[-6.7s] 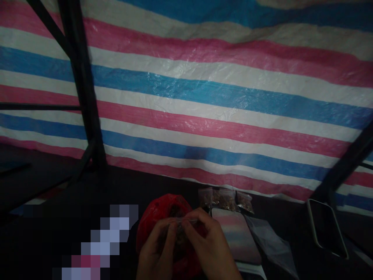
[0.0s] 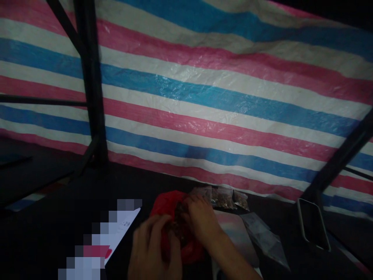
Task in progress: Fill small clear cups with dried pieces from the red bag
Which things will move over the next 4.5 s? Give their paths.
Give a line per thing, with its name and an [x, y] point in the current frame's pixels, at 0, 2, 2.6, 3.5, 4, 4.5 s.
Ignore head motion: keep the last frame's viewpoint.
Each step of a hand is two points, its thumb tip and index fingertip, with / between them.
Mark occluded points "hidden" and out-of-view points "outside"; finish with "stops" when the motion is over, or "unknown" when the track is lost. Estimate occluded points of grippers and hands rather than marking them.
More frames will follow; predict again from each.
small clear zip bag: hidden [157, 249] [155, 229] [155, 218] [168, 222] [176, 230]
small clear plastic cup: hidden [183, 229] [184, 227] [185, 225] [192, 216] [180, 227]
right hand: [185, 212]/[183, 205] [192, 221]/[190, 228] [190, 221]/[187, 218] [187, 237]/[178, 227] [191, 227]/[184, 212] [194, 233]/[168, 225]

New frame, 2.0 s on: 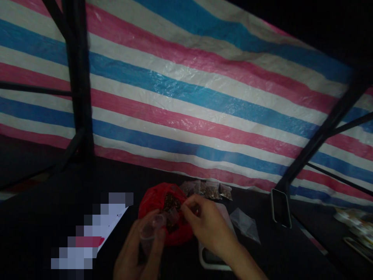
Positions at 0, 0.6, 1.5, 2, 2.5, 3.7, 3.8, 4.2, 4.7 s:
small clear zip bag: [149, 233] [147, 217] [146, 207] [159, 212] [166, 219] [139, 213] [140, 214] [143, 211] [158, 218]
small clear plastic cup: [173, 215] [174, 215] [174, 214] [182, 204] [171, 213] [167, 214] [167, 214] [171, 206] [165, 211]
left hand: [162, 226]/[159, 216] [162, 205]/[161, 212] [154, 197]/[156, 204] [159, 215]/[160, 202] [172, 220]/[168, 205] [152, 209]/[151, 205] [152, 210]/[150, 205] [155, 206]/[149, 202] [159, 216]/[159, 206]
right hand: [182, 208]/[179, 215] [179, 210]/[176, 208] [176, 225]/[168, 217] [181, 214]/[174, 202] [183, 217]/[160, 212] [173, 217]/[165, 210] [174, 218]/[164, 212] [175, 212]/[170, 204] [171, 216]/[153, 210]

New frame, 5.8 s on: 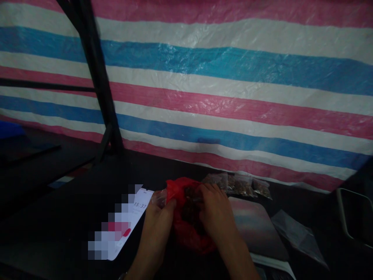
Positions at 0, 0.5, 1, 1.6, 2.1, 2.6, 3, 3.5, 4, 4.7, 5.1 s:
small clear zip bag: [160, 200] [161, 201] [171, 208] [174, 212] [169, 237] [161, 225] [165, 229] [164, 230] [169, 208] [161, 206] [171, 211]
small clear plastic cup: [197, 199] [192, 204] [194, 201] [179, 202] [200, 226] [196, 214] [192, 210] [181, 212] [191, 204] [193, 200] [180, 202]
left hand: [176, 198]/[175, 193] [175, 198]/[172, 193] [179, 203]/[176, 199] [183, 203]/[181, 198] [177, 226]/[169, 230] [180, 213]/[171, 212] [178, 223]/[170, 218] [173, 221]/[165, 217] [176, 212]/[171, 201] [177, 203]/[170, 199] [182, 206]/[181, 199]
right hand: [205, 206]/[195, 193] [193, 210]/[185, 200] [196, 208]/[186, 198] [192, 204]/[166, 200] [212, 233]/[193, 225] [201, 225]/[188, 212] [200, 221]/[187, 206] [194, 213]/[170, 206] [198, 211]/[184, 201] [194, 203]/[186, 193] [189, 206]/[168, 198]

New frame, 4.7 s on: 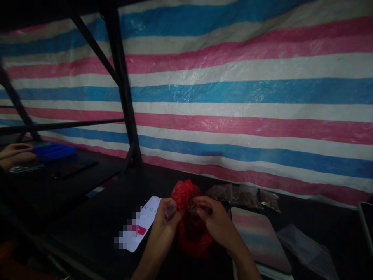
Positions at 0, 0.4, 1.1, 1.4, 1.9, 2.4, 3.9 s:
small clear zip bag: [170, 210] [177, 215] [173, 214] [167, 213] [176, 229] hidden [190, 193]
small clear plastic cup: [196, 207] [184, 207] [196, 211] [201, 210] [197, 223] [194, 221] [212, 186]
left hand: [182, 208]/[177, 205] [186, 211]/[186, 205] [179, 217]/[175, 209] [175, 214]/[171, 210] [185, 232]/[179, 221] unknown
right hand: [198, 210]/[190, 201] [192, 211]/[175, 203] [205, 217]/[191, 208] [209, 217]/[197, 208] [208, 232]/[190, 224] [201, 232]/[190, 221] [211, 190]/[207, 179]

